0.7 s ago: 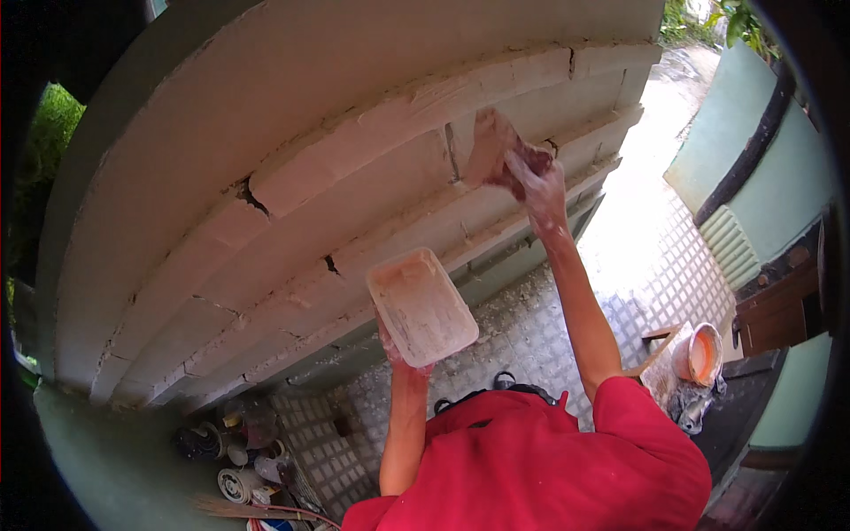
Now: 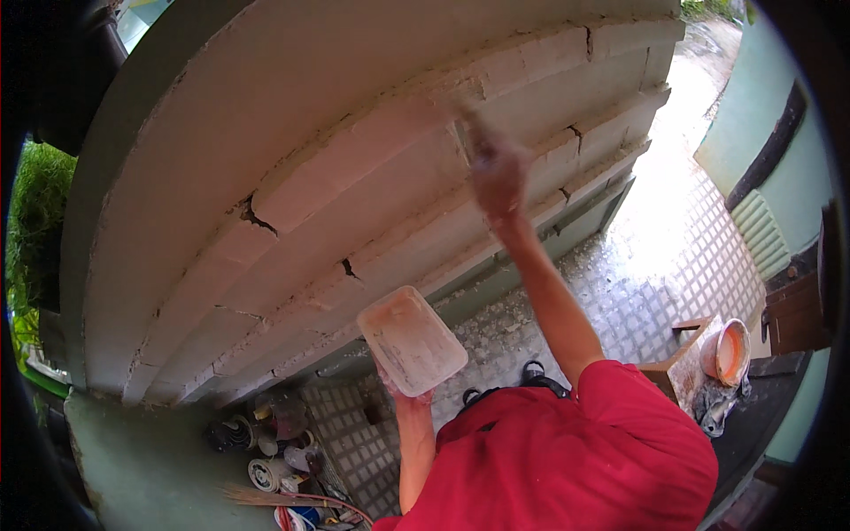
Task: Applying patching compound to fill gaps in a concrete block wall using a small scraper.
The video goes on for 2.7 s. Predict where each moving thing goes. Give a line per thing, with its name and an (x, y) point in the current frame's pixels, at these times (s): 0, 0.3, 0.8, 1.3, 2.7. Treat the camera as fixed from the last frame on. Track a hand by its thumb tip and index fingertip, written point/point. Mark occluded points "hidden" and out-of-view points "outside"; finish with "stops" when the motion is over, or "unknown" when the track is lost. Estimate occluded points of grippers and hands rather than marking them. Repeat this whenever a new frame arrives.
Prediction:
small plaster-covered scraper: (473, 130) (488, 104) (517, 93) (438, 136) (527, 82)
rectangular white plastic tub: (416, 342) (407, 353) (406, 347) (399, 349) (421, 336)
right hand: (476, 141)/(470, 121) (489, 124)/(484, 107) (523, 104)/(518, 93) (443, 155)/(433, 137) (527, 125)/(519, 94)

